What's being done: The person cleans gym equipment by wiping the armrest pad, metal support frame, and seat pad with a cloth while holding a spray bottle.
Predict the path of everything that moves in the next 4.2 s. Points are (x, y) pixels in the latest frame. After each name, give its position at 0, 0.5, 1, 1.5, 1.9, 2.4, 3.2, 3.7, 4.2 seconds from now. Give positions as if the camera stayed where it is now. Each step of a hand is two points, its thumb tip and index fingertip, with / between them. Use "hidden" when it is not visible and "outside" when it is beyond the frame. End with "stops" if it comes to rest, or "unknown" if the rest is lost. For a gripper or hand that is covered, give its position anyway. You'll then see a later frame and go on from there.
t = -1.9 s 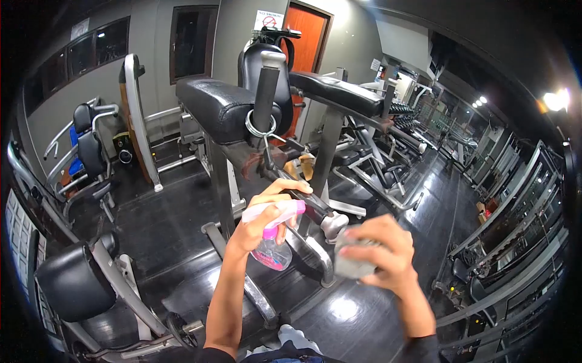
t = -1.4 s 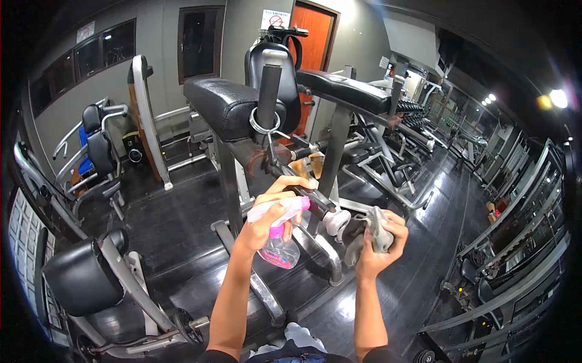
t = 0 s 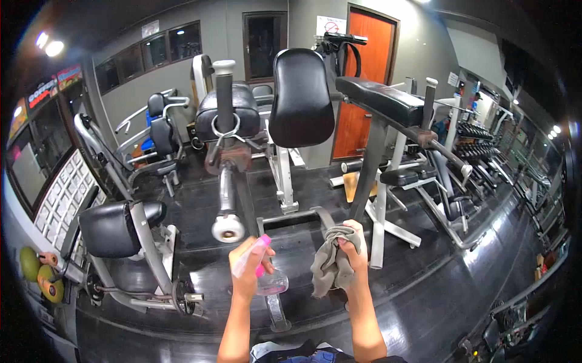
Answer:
clear spray bottle with pink nozzle: (264, 270) (315, 223) (288, 157) (265, 159) (274, 150) (274, 156) (280, 144) (278, 131) (273, 122)
grey cleaning cloth: (333, 259) (365, 229) (336, 161) (280, 148) (261, 128) (261, 133) (256, 113) (256, 111) (253, 115)
left hand: (256, 247)/(268, 253) (314, 197)/(312, 200) (291, 143)/(288, 150) (265, 146)/(262, 156) (272, 134)/(260, 153) (270, 146)/(258, 157) (279, 131)/(266, 148) (277, 119)/(263, 134) (273, 111)/(261, 127)
right hand: (339, 241)/(346, 222) (368, 222)/(369, 209) (335, 157)/(338, 147) (277, 146)/(279, 136) (265, 144)/(263, 115) (263, 145)/(264, 122) (257, 123)/(259, 104) stops

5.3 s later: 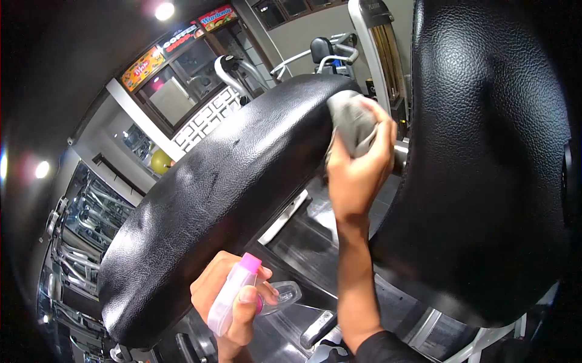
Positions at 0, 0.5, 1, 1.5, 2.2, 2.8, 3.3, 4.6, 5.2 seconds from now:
clear spray bottle with pink nozzle: (253, 295) (252, 287) (247, 289) (274, 270) (258, 280) (227, 309) (220, 315) outside outside
grey cleaning cloth: (351, 123) (352, 86) (326, 153) (339, 209) (305, 201) (310, 201) (305, 202) (179, 338) (170, 340)
left hand: (252, 288)/(254, 273) (258, 279)/(260, 263) (256, 282)/(264, 270) (286, 248)/(284, 254) (270, 263)/(266, 271) (225, 299)/(236, 290) (214, 303)/(226, 293) outside outside
right hand: (338, 127)/(362, 105) (348, 102)/(367, 76) (321, 164)/(342, 134) (324, 211)/(345, 191) (294, 204)/(313, 181) (301, 204)/(320, 181) (298, 211)/(309, 184) (182, 338)/(164, 331) (186, 347)/(162, 345)

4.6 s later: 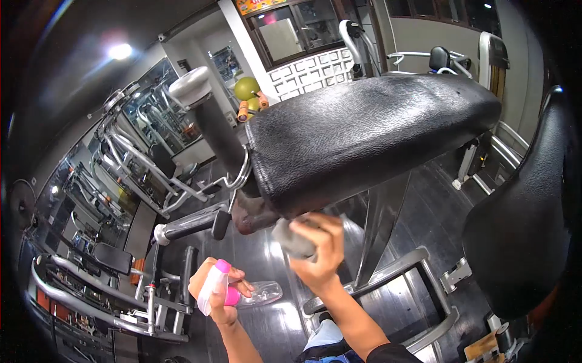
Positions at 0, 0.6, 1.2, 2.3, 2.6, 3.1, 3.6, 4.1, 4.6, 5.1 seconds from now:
clear spray bottle with pink nozzle: (232, 292) (246, 292) (362, 241) (345, 257) (339, 261) (340, 268) (335, 269) (345, 268) (336, 270) (334, 275)
grey cleaning cloth: (294, 238) (266, 240) (421, 240) (392, 212) (393, 195) (398, 211) (394, 225) (386, 244) (373, 235) (390, 220)
left hand: (215, 287)/(234, 274) (242, 283)/(256, 277) (377, 219)/(369, 230) (352, 236)/(351, 244) (346, 244)/(345, 249) (347, 254)/(347, 256) (340, 254)/(342, 257) (351, 254)/(353, 257) (342, 253)/(344, 257) (340, 257)/(342, 265)
right hand: (286, 241)/(292, 222) (273, 254)/(259, 242) (414, 242)/(430, 229) (388, 213)/(404, 202) (386, 198)/(404, 184) (392, 213)/(407, 202) (398, 221)/(412, 211) (388, 240)/(400, 236) (362, 240)/(375, 235) (384, 224)/(401, 216)

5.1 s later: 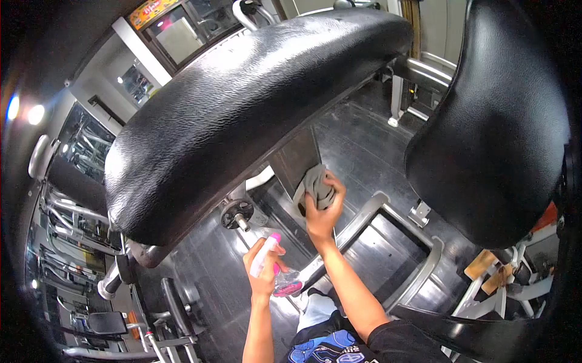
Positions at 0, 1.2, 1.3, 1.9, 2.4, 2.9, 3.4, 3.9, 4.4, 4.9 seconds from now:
clear spray bottle with pink nozzle: (276, 267) (286, 254) (286, 255) (290, 255) (296, 248) (330, 227) (387, 132) (383, 118) (383, 111) (385, 110)
grey cleaning cloth: (315, 188) (333, 216) (324, 216) (332, 226) (318, 250) (383, 238) (470, 86) (418, 82) (422, 98) (422, 83)
left hand: (273, 247)/(280, 253) (292, 240)/(293, 247) (290, 243)/(291, 249) (296, 245)/(294, 249) (303, 241)/(303, 244) (338, 205)/(345, 209) (398, 113)/(395, 124) (395, 110)/(389, 117) (396, 102)/(393, 106) (397, 101)/(391, 104)
right hand: (310, 194)/(326, 179) (327, 217)/(339, 211) (319, 217)/(332, 209) (327, 225)/(340, 220) (320, 244)/(328, 240) (388, 246)/(403, 222) (479, 93)/(483, 46) (416, 73)/(404, 55) (422, 85)/(414, 78) (430, 70)/(426, 54)

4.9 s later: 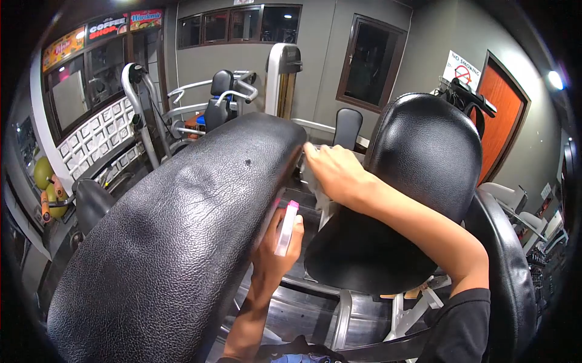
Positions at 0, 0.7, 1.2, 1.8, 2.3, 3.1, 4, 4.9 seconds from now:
clear spray bottle with pink nozzle: (286, 230) (287, 228) (287, 228) (318, 259) (373, 201) (369, 209) (368, 229) (369, 229)
grey cleaning cloth: (316, 189) (316, 174) (307, 188) (385, 210) (461, 217) (454, 186) (406, 98) (441, 103)
left hand: (297, 219)/(291, 222) (299, 217)/(292, 221) (299, 216)/(292, 217) (329, 229)/(331, 233) (396, 122)/(397, 136) (396, 144)/(401, 157) (382, 182)/(391, 196) (381, 182)/(391, 196)
right hand: (324, 175)/(320, 158) (307, 201)/(306, 193) (311, 191)/(306, 177) (392, 202)/(395, 169) (464, 205)/(490, 175) (454, 179)/(475, 151) (404, 96)/(403, 77) (435, 97)/(434, 81)

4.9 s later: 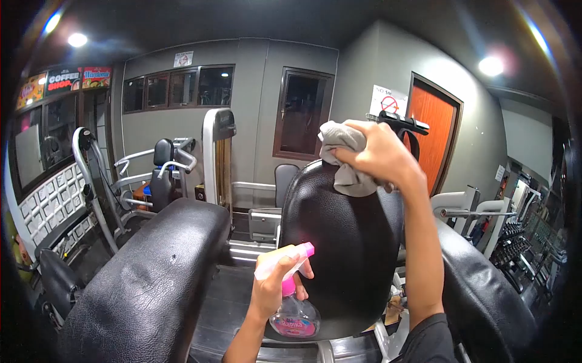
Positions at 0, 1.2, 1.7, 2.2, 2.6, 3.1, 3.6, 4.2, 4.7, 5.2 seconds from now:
clear spray bottle with pink nozzle: (292, 295) (303, 291) (312, 281) (314, 283) (316, 283) (315, 283) (319, 287) (317, 288) (315, 289) (312, 289)
grey cleaning cloth: (347, 159) (373, 193) (392, 196) (402, 208) (399, 188) (396, 196) (403, 207) (398, 200) (384, 202) (367, 207)
left hand: (292, 254)/(310, 261) (302, 248)/(318, 257) (315, 233)/(328, 249) (313, 233)/(322, 253) (312, 236)/(323, 249) (308, 235)/(317, 250) (318, 242)/(327, 250) (319, 244)/(327, 259) (319, 245)/(328, 256) (318, 247)/(331, 252)
right hand: (339, 157)/(339, 138) (375, 192)/(375, 172) (390, 196)/(396, 173) (398, 203)/(406, 182) (403, 176)/(395, 167) (401, 185)/(391, 181) (405, 196)/(401, 187) (395, 202)/(405, 181) (382, 208)/(388, 184) (367, 216)/(370, 191)

